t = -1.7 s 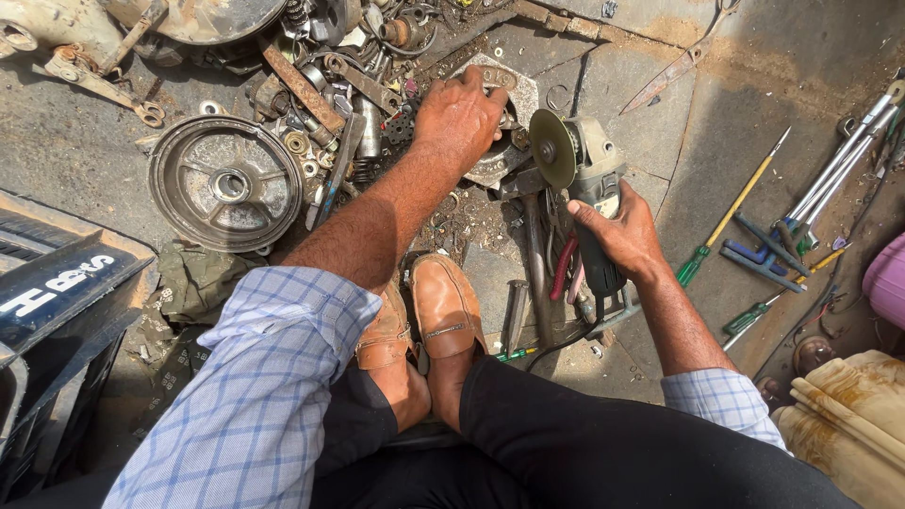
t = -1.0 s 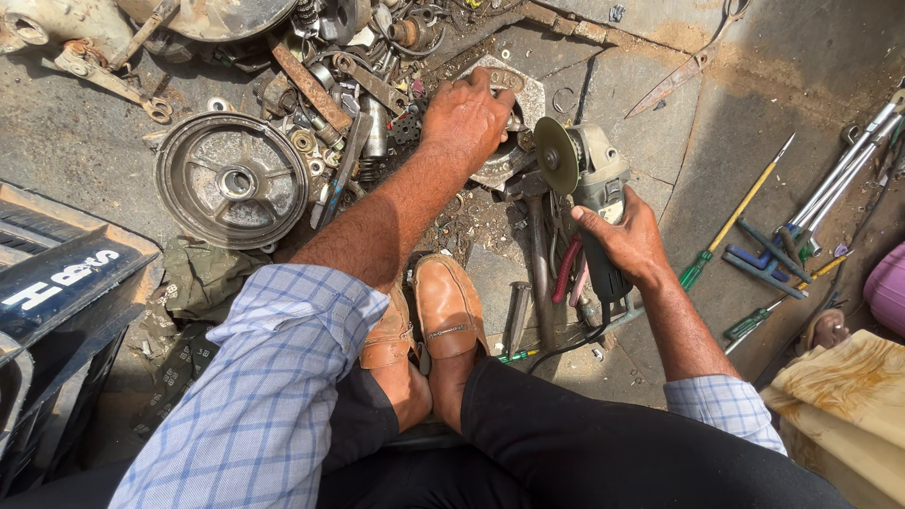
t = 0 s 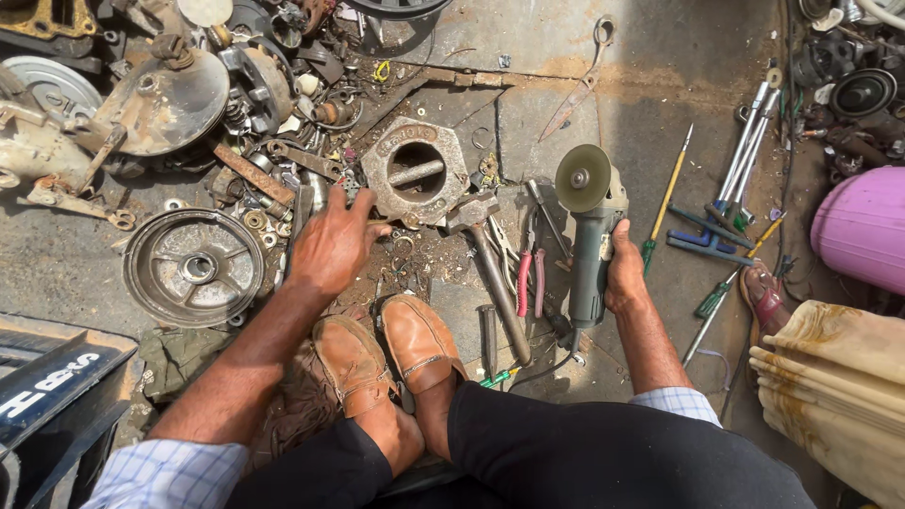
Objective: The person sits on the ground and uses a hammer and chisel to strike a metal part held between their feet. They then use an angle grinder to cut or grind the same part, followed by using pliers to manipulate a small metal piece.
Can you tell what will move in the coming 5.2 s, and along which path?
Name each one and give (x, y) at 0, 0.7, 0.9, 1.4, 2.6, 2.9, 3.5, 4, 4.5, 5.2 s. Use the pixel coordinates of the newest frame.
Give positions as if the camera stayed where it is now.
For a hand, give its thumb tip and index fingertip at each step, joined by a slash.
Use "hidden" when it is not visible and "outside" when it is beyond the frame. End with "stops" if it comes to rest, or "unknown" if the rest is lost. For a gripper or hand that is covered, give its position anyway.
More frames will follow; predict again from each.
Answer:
grey angle grinder: (591, 233) (632, 206) (632, 208) (625, 211) stops
small metal ring-shaped part: hidden hidden hidden hidden (284, 263) (271, 269) (248, 279) (267, 288) (269, 293) (270, 294)
black power cord: (537, 375) (537, 375) (537, 375) (537, 375) (537, 375) (537, 375) (610, 450) (622, 463) (625, 469) (631, 475)
left hand: (383, 226)/(365, 201) (357, 271)/(338, 245) (361, 277)/(340, 247) (366, 276)/(346, 248) (300, 275)/(286, 271) (289, 271)/(266, 269) (283, 281)/(268, 285) (298, 290)/(283, 294) (306, 290)/(283, 298) (306, 297)/(286, 304)
right hand: (629, 220)/(587, 232) (629, 197)/(615, 203) (631, 200)/(620, 205) (639, 208)/(642, 216) (646, 387)/(646, 398) (666, 423)/(668, 418) (619, 476)/(618, 456) (623, 477)/(631, 466) outside/(651, 503) (636, 504)/(639, 501)

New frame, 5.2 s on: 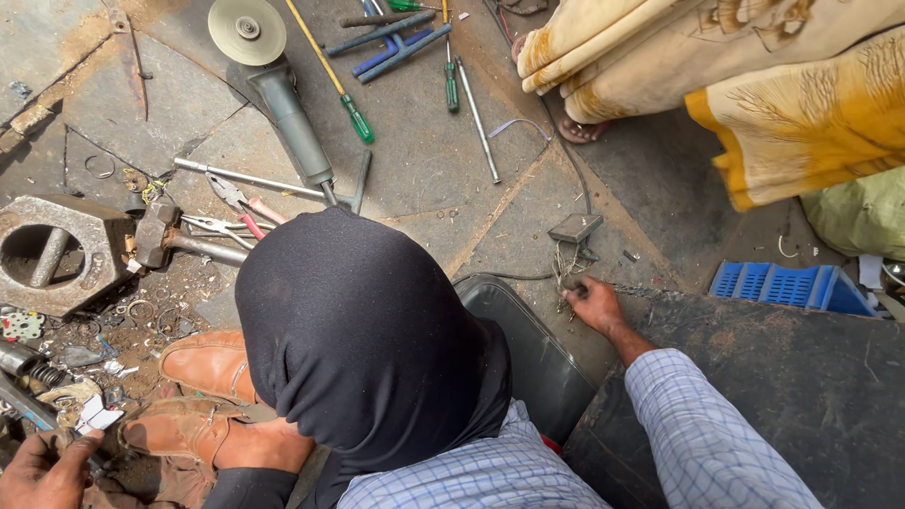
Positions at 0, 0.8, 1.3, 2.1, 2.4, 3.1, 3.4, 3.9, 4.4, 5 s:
pink-handled pliers: (247, 209) (247, 209) (247, 209) (247, 209) (247, 209) (247, 209) (247, 209) (247, 209) (267, 204) (273, 199)
small metal ring-shaped part: (57, 447) (62, 446) (70, 446) (48, 436) (53, 437) (77, 391) (89, 368) (70, 349) (111, 315) (121, 306)
left hand: (103, 416)/(88, 437) (108, 410)/(93, 426) (114, 412)/(95, 431) (96, 402)/(67, 433) (101, 401)/(75, 436) (121, 401)/(83, 419) (126, 378)/(94, 356) (110, 352)/(83, 342) (126, 303)/(117, 307) (136, 300)/(117, 301)
right hand: (563, 287)/(567, 281) (562, 296)/(567, 289) (559, 255)/(560, 251) (566, 309)/(552, 284) (568, 310)/(558, 286) (556, 265)/(550, 253) (426, 232)/(416, 221) (272, 218)/(271, 203) (267, 230)/(301, 208) (276, 226)/(297, 189)

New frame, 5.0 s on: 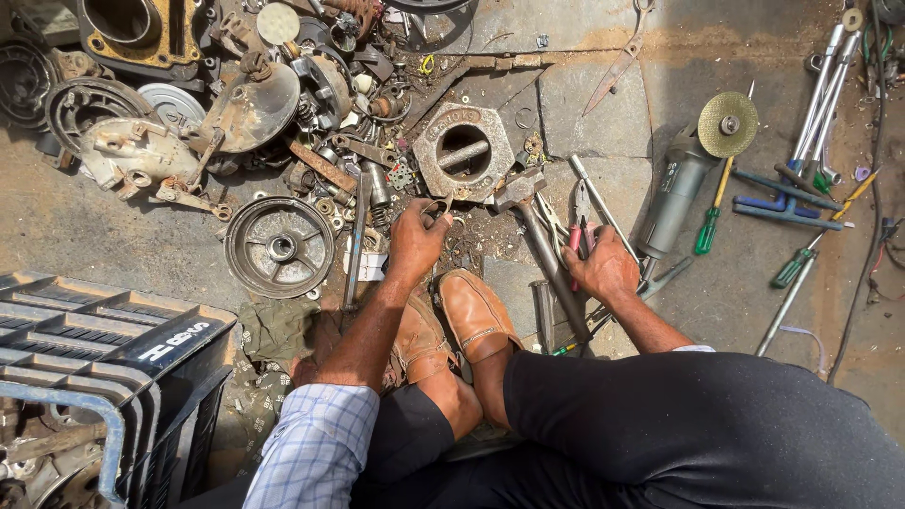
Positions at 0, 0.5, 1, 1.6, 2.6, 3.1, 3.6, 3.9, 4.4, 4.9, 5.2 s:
pink-handled pliers: (581, 230) (548, 225) (501, 207) (489, 219) (527, 196) (497, 209) (525, 188) (515, 207) (500, 226) (485, 233) (485, 246)
small metal ring-shaped part: (434, 213) (436, 207) (437, 207) (433, 212) (440, 210) (441, 210) (443, 214) (435, 218) (382, 234) (392, 226) (399, 222)
left hand: (449, 219)/(432, 206) (447, 215)/(424, 199) (443, 217)/(423, 197) (447, 221)/(426, 203) (453, 222)/(432, 204) (453, 222)/(433, 204) (453, 224)/(433, 205) (443, 229)/(424, 212) (403, 230)/(381, 226) (410, 227)/(388, 218) (421, 223)/(396, 213)
right hand: (566, 250)/(603, 238) (545, 254)/(549, 223) (532, 231)/(537, 212) (511, 233)/(517, 207) (527, 220)/(539, 202) (521, 243)/(528, 220) (519, 226)/(545, 216) (514, 238)/(534, 222) (496, 258)/(515, 249) (489, 262)/(502, 248) (499, 273)/(517, 254)

